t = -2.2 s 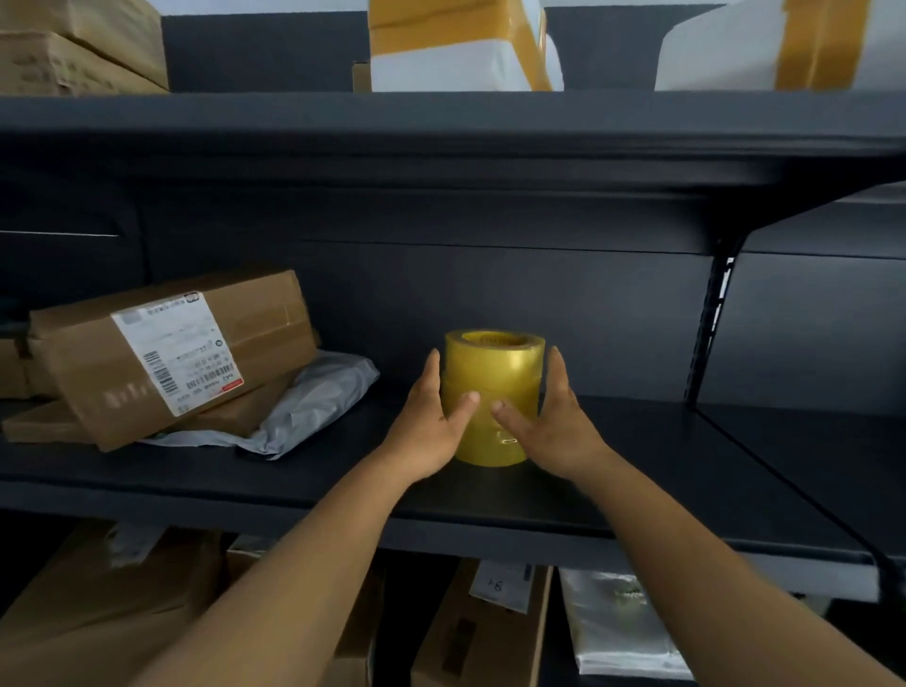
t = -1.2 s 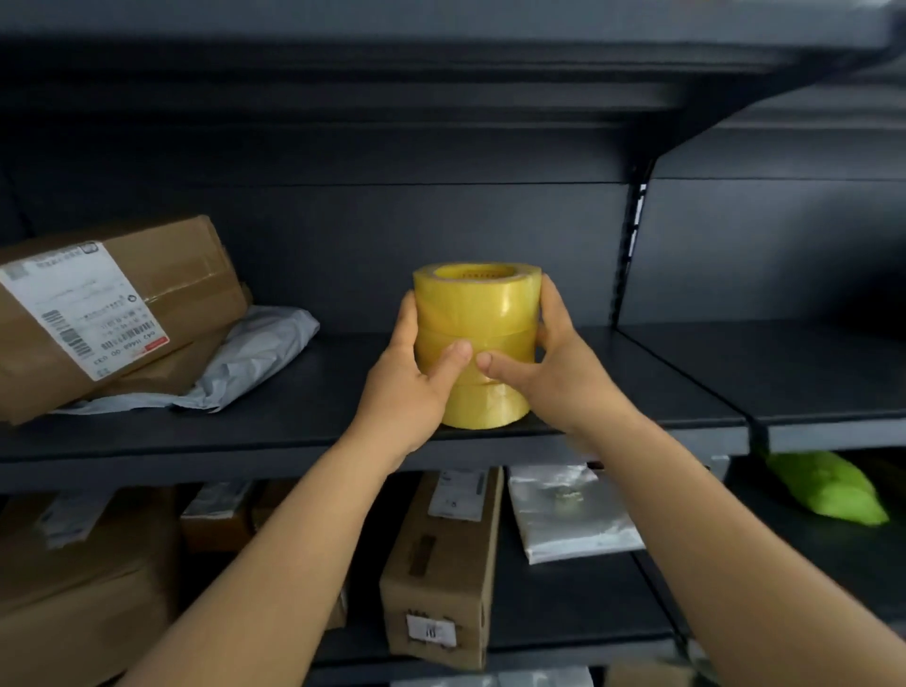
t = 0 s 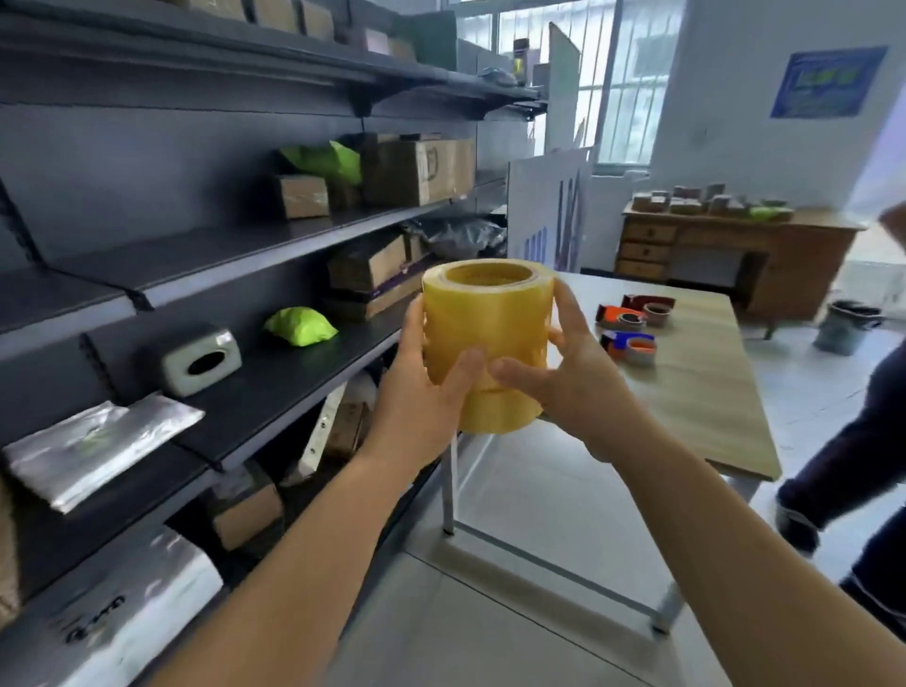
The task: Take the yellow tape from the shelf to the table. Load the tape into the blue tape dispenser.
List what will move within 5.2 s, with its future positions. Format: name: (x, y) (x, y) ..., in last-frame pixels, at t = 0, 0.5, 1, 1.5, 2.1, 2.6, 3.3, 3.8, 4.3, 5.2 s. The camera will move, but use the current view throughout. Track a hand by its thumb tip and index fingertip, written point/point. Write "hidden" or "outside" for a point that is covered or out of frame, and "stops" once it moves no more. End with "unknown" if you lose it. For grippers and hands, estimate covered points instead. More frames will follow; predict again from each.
yellow tape roll: (487, 297) (788, 375) (818, 357) (791, 326) (706, 334) (660, 344) (664, 353) (650, 352) (598, 337) (606, 329)
stack of two yellow tape rolls: (490, 382) (759, 462) (790, 426) (773, 383) (702, 381) (662, 387) (672, 390) (659, 387) (607, 368) (603, 369)
left hand: (486, 339)/(436, 276) (781, 413)/(702, 346) (809, 384)/(759, 337) (787, 348)/(748, 316) (711, 353)/(676, 334) (667, 366)/(634, 351) (665, 360)/(646, 373) (653, 359)/(633, 375) (604, 341)/(587, 358) (660, 346)/(632, 332)
right hand: (488, 359)/(546, 267) (789, 435)/(851, 352) (809, 397)/(871, 348) (787, 359)/(825, 320) (711, 362)/(726, 331) (673, 368)/(674, 337) (674, 349)/(654, 341) (662, 346)/(642, 344) (609, 337)/(587, 332) (656, 338)/(631, 329)

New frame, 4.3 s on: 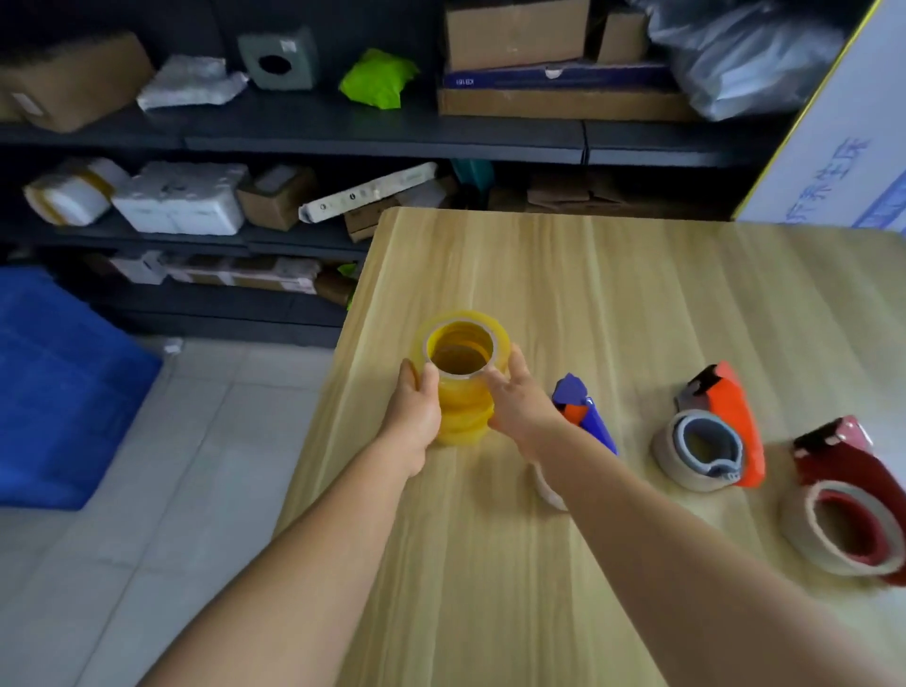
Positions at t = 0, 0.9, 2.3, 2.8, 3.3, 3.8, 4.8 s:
stack of two yellow tape rolls: (462, 409) (450, 395) stops
empty white tape core: (549, 487) (549, 487) (561, 468) (419, 477) (371, 456) (354, 452) (354, 452)
left hand: (427, 356)/(409, 350) (542, 498)/(538, 421) (596, 509)/(539, 416) (446, 510)/(397, 438) (380, 475)/(339, 415) (418, 394)/(382, 337) (433, 369)/(412, 344)
right hand: (484, 375)/(504, 340) (585, 493)/(579, 426) (574, 510)/(561, 418) (471, 509)/(427, 445) (395, 495)/(366, 436) (416, 382)/(405, 317) (493, 378)/(500, 324)

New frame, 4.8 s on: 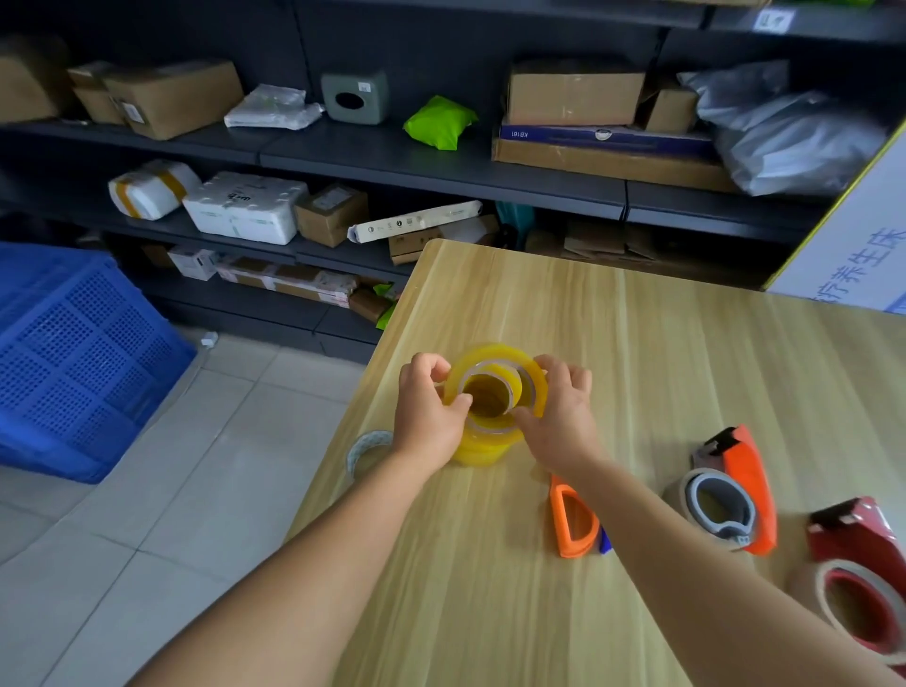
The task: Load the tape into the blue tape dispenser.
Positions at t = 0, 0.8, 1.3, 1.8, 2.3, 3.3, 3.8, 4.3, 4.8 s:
yellow tape roll: (495, 387) (528, 441) (524, 458) (548, 461) (558, 465) (564, 444) (559, 442) (561, 425) (583, 462)
left hand: (464, 393)/(449, 367) (505, 442)/(489, 395) (501, 460)/(484, 410) (545, 479)/(541, 411) (554, 478)/(548, 412) (526, 437)/(519, 397) (529, 434)/(520, 390) (527, 426)/(531, 429) (560, 452)/(555, 399)
right hand: (519, 409)/(532, 360) (563, 464)/(564, 410) (556, 477)/(563, 422) (557, 485)/(555, 424) (574, 495)/(578, 439) (601, 467)/(608, 409) (590, 441)/(604, 403) (580, 469)/(618, 399) (584, 486)/(602, 420)

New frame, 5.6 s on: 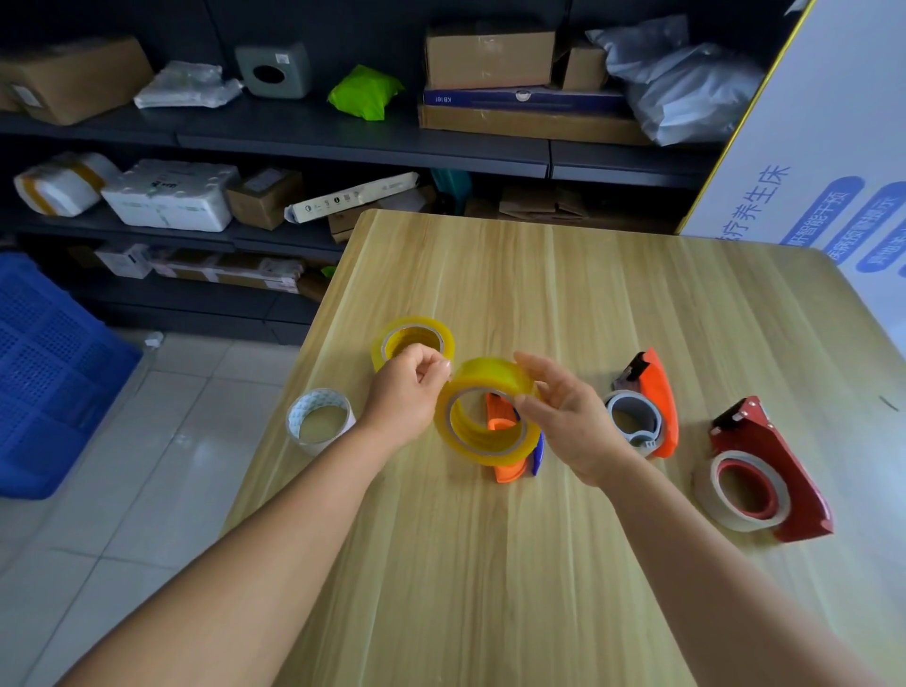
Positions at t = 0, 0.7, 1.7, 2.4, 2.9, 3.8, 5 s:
yellow tape roll: (488, 411) (467, 418) (475, 452) (489, 445) stops
blue and orange tape dispenser: (514, 441) (514, 441) (508, 417) (516, 420) (511, 425) (498, 431) (499, 415)
left hand: (444, 360)/(447, 369) (458, 388)/(431, 350) (464, 441)/(440, 414) (472, 425)/(456, 438) (471, 424)/(458, 436) (475, 427)/(464, 441) (473, 473)/(458, 436)
right hand: (512, 400)/(510, 357) (463, 435)/(482, 384) (534, 413)/(511, 397) (549, 457)/(532, 427) (562, 451)/(537, 430) (554, 458)/(533, 446) (486, 473)/(491, 427)

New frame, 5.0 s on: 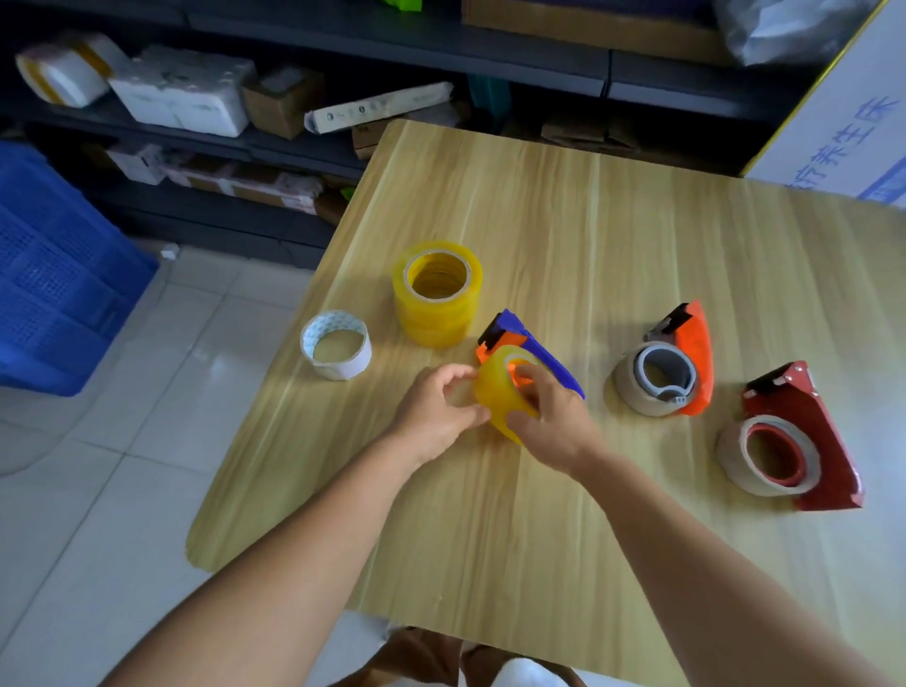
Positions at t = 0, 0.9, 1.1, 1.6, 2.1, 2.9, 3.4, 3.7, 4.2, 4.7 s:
yellow tape roll: (510, 391) (562, 414) (563, 410) (555, 403) (548, 392) (561, 390) (567, 404) (575, 403) (594, 406) (605, 414)
blue and orange tape dispenser: (524, 354) (542, 426) (544, 429) (547, 437) (528, 399) (532, 378) (551, 383) (558, 383) (568, 401) (576, 406)
left hand: (490, 411)/(477, 372) (521, 353)/(514, 374) (522, 345)/(521, 367) (540, 377)/(531, 392) (507, 337)/(504, 349) (509, 305)/(507, 318) (556, 316)/(553, 330) (563, 330)/(567, 339) (587, 282)/(579, 304) (612, 196)/(617, 216)
right hand: (505, 412)/(513, 366) (583, 391)/(569, 413) (537, 398)/(555, 379) (527, 423)/(552, 366) (545, 411)/(555, 362) (537, 411)/(575, 330) (537, 395)/(583, 333) (547, 397)/(585, 345) (554, 403)/(593, 354) (565, 412)/(600, 366)

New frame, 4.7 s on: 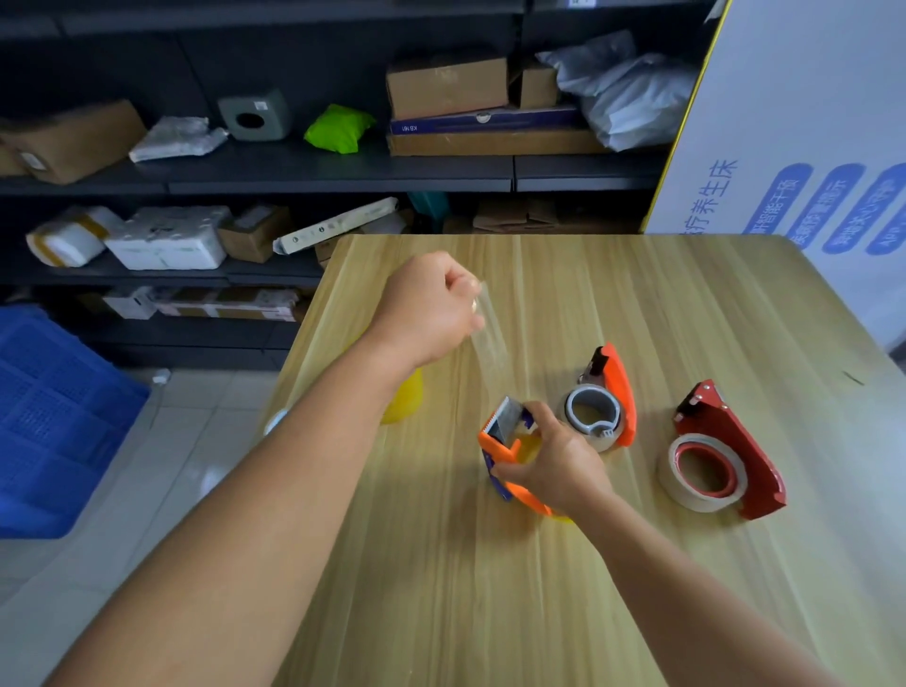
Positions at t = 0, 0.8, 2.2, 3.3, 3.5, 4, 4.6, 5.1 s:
yellow tape roll: (531, 456) (560, 472) (506, 430) (378, 528) (309, 568) (270, 621) (251, 609) (257, 609)
blue and orange tape dispenser: (510, 453) (534, 448) (495, 396) (349, 493) (269, 547) (239, 636) (221, 622) (233, 624)
left hand: (465, 281)/(475, 294) (384, 346)/(390, 339) (450, 432)/(462, 435) (382, 597)/(371, 538) (315, 646)/(341, 591) (250, 669)/(286, 683) (226, 656)/(265, 657) (224, 625)/(284, 658)
right hand: (494, 460)/(522, 414) (520, 460)/(546, 429) (491, 358)/(508, 321) (358, 479)/(382, 396) (267, 550)/(322, 450) (243, 641)/(294, 539) (227, 633)/(270, 538) (240, 612)/(277, 535)

